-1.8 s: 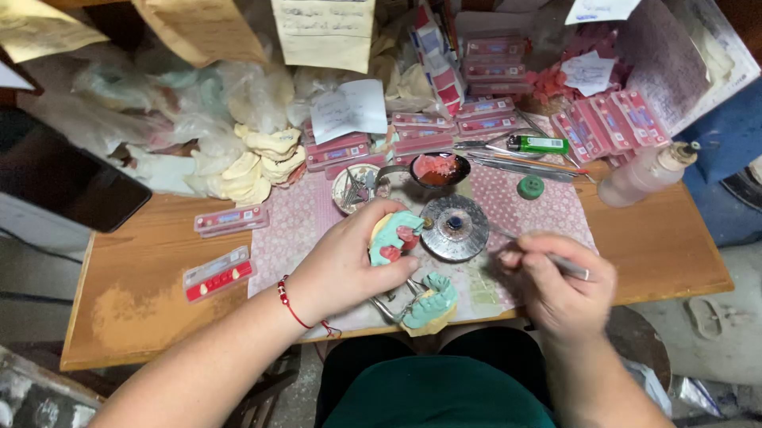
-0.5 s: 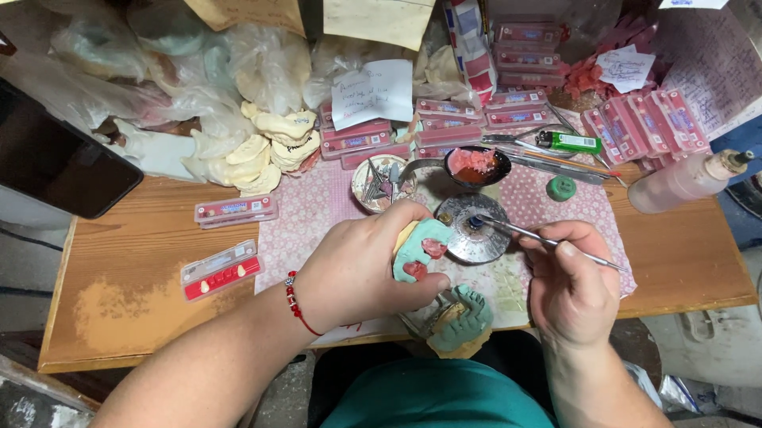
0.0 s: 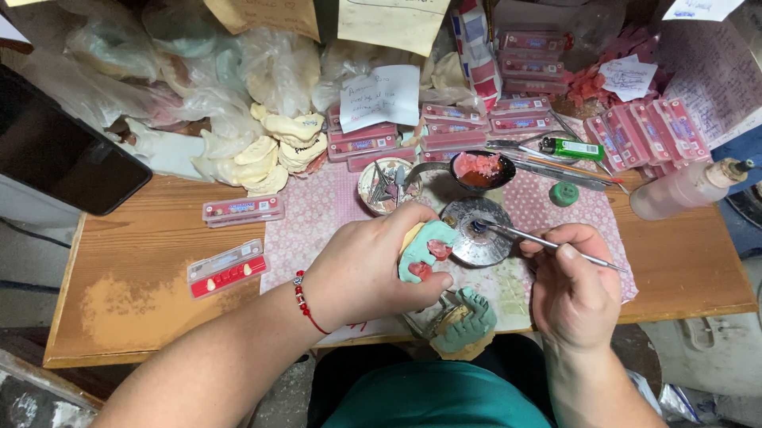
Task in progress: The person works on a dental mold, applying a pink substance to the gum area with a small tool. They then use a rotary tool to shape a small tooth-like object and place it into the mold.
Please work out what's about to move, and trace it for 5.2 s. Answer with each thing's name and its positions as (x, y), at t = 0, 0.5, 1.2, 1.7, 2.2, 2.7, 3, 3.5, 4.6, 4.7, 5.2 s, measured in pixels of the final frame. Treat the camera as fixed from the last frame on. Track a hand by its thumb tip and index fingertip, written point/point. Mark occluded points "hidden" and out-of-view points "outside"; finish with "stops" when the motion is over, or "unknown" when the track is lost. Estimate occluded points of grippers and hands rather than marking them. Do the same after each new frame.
thin metal wax spatula: (551, 245) (557, 211) (534, 284) (532, 304) (526, 302) (535, 313) (533, 312) (540, 289) (531, 295) (532, 302) (520, 305)
right hand: (562, 255)/(551, 241) (571, 211)/(555, 199) (556, 302)/(534, 284) (544, 320)/(526, 302) (537, 316)/(517, 299) (549, 331)/(527, 313) (550, 334)/(530, 316) (563, 306)/(544, 290) (555, 316)/(536, 291) (551, 320)/(533, 301) (533, 325)/(515, 306)

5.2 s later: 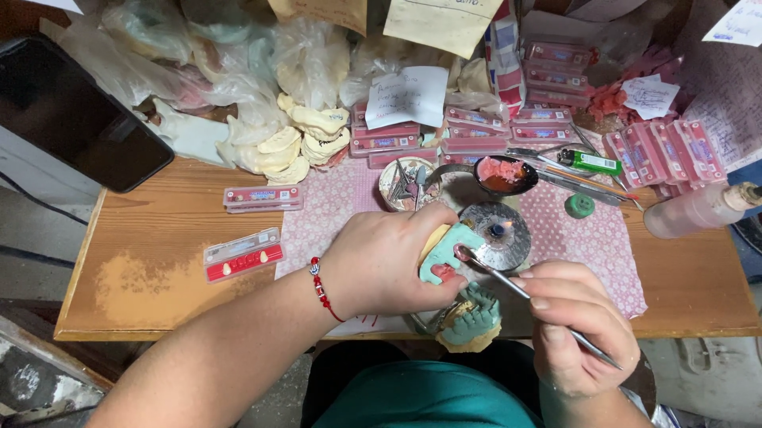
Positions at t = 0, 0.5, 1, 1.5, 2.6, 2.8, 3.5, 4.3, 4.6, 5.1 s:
thin metal wax spatula: (541, 307) (545, 302) (539, 303) (539, 307) (552, 311) (558, 310) (559, 309) (554, 295) (548, 297) (599, 234)
right hand: (553, 326)/(535, 307) (567, 329)/(549, 303) (558, 330)/(540, 302) (559, 335)/(538, 303) (570, 334)/(542, 298) (574, 331)/(546, 295) (585, 329)/(557, 305) (584, 316)/(561, 298) (574, 316)/(553, 301) (622, 249)/(611, 231)

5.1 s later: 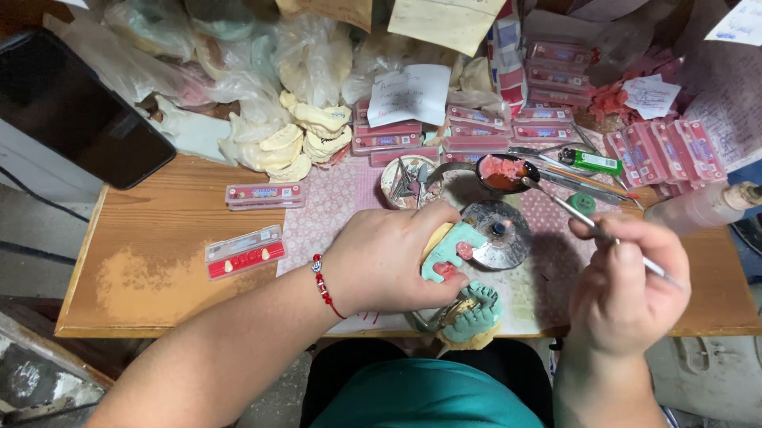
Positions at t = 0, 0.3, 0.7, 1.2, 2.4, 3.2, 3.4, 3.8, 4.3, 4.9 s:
green dental mold on metal articulator: (457, 278) (454, 282) (454, 283) (449, 282) (450, 285) (448, 284) (449, 285) (451, 292) (457, 307) (458, 314)
thin metal wax spatula: (601, 232) (594, 227) (604, 227) (582, 247) (633, 214) (568, 235) stops
left hand: (459, 278)/(449, 220) (452, 280)/(451, 223) (448, 282)/(454, 227) (437, 286)/(457, 229) (439, 287)/(457, 233) (439, 283)/(458, 236) (439, 284)/(458, 236) (439, 296)/(461, 243) (455, 313)/(472, 257) (460, 317)/(470, 270)
right hand: (625, 246)/(613, 229) (608, 238)/(600, 222) (617, 237)/(610, 220) (604, 249)/(581, 242) (665, 288)/(635, 208) (582, 268)/(580, 262) (574, 272)/(574, 261) (581, 280)/(583, 278) (524, 347)/(512, 329) (476, 332)/(482, 335)

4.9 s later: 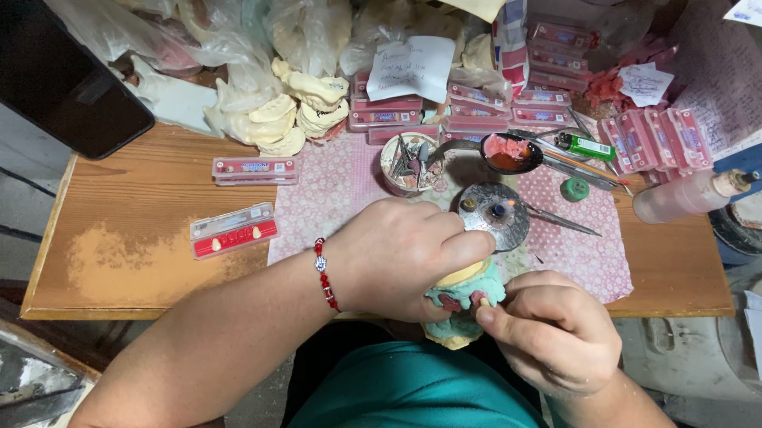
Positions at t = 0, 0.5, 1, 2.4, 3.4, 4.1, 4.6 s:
green dental mold on metal articulator: (460, 297) (458, 300) (460, 301) (441, 292) stops
small artificial tooth: (485, 302) (480, 300) (480, 303) (451, 319) hidden hidden (454, 326)
left hand: (461, 301)/(474, 253) (450, 307)/(471, 256) (470, 309)/(476, 255) (449, 333)/(452, 322) (448, 334)/(452, 325) (448, 329)/(456, 318) (450, 335)/(450, 314)
right hand: (480, 315)/(486, 319) (479, 323)/(480, 313) (488, 327)/(508, 308) (470, 296)/(464, 268) stops

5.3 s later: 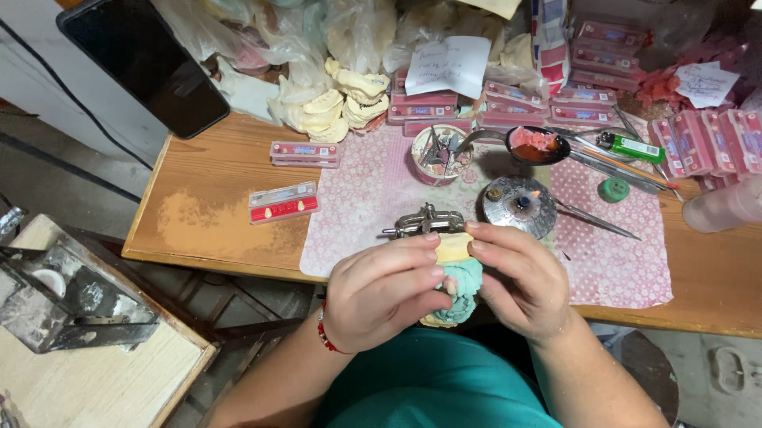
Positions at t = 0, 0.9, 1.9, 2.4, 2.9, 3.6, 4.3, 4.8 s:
green dental mold on metal articulator: (451, 266) (482, 266) (428, 242) stops
small artificial tooth: (450, 285) (486, 265) (430, 213) stops
left hand: (447, 302)/(438, 273) (461, 278)/(455, 238) (302, 212)/(309, 205) (247, 225)/(256, 227) (244, 228)/(251, 229) (274, 208)/(275, 199) stops
right hand: (481, 277)/(475, 248) (505, 260)/(516, 221) (497, 290)/(499, 216) (512, 276)/(510, 223) (505, 273)/(503, 231) (503, 267)/(499, 240) (509, 262)/(498, 246) (518, 249)/(501, 243)

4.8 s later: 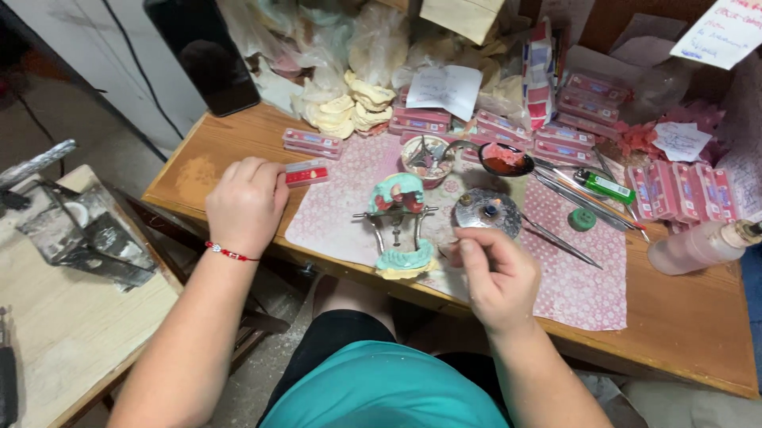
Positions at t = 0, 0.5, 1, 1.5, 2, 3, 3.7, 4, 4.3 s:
small artificial tooth: hidden (260, 320) outside hidden hidden hidden (31, 372) (66, 366) (64, 369)
dark rotary tool handpiece: (6, 369) (6, 369) (6, 369) (6, 369) outside (167, 321) (162, 333) (170, 341) (179, 342)
left hand: (277, 178)/(280, 173) (284, 301)/(292, 297) outside/(169, 418) (38, 426)/(38, 426) outside/(5, 395) outside (74, 360)/(68, 361) (120, 352)/(110, 348) (122, 354)/(115, 351)
right hand: (472, 243)/(458, 235) (313, 359)/(306, 368) (190, 417)/outside (132, 413)/(131, 407) outside/(93, 423) (136, 314)/(135, 316) (148, 352)/(134, 336) (140, 366)/(161, 361) (143, 361)/(182, 356)

